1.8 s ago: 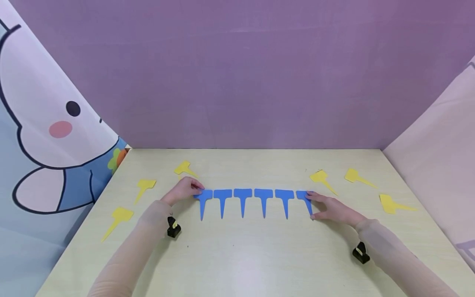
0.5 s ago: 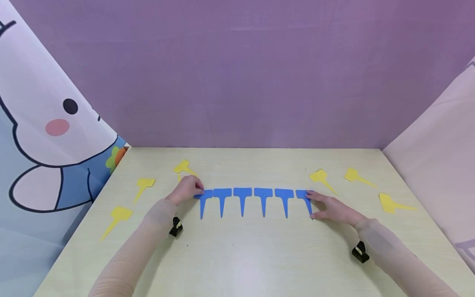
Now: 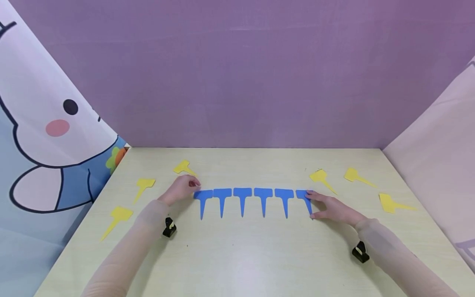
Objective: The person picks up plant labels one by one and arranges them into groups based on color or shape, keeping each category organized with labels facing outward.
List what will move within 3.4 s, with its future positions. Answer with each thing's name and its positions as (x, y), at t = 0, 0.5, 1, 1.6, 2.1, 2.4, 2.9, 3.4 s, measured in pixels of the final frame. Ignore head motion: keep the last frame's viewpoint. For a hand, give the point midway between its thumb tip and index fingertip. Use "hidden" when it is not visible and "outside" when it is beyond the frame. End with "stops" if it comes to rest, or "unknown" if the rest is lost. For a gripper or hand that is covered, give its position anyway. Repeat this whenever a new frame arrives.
left hand: (198, 188) (192, 188) (180, 188) (164, 185) (153, 184) (150, 182) (145, 180) (146, 181)

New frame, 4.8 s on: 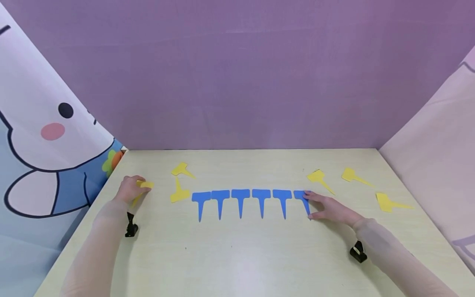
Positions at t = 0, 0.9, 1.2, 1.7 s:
yellow T-shaped plant label: (145, 186) (145, 191) (146, 191) (154, 190)

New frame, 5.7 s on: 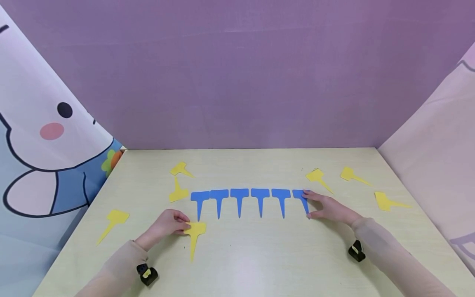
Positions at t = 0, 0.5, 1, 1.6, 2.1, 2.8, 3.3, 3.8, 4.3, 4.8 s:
left hand: (188, 226) (188, 227) (188, 227) (185, 223) (177, 219) (161, 218) (146, 214) (128, 213) (116, 211) (110, 211)

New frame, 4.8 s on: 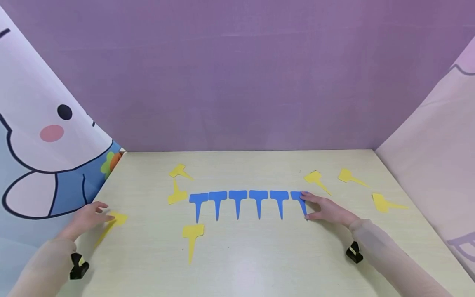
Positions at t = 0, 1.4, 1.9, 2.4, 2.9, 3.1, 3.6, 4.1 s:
yellow T-shaped plant label: (115, 222) (115, 222) (115, 220) (115, 220) (115, 220) (117, 220) (122, 218) (132, 216)
left hand: (108, 213) (113, 217) (114, 217) (112, 218) (112, 216) (113, 214) (116, 212) (126, 209)

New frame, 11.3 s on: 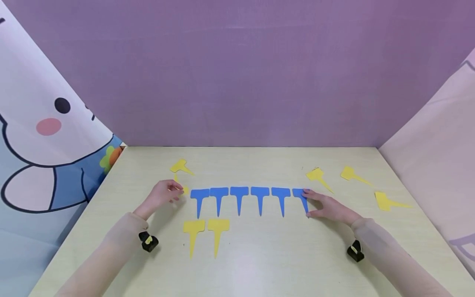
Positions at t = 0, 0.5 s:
left hand: (181, 191) (177, 182)

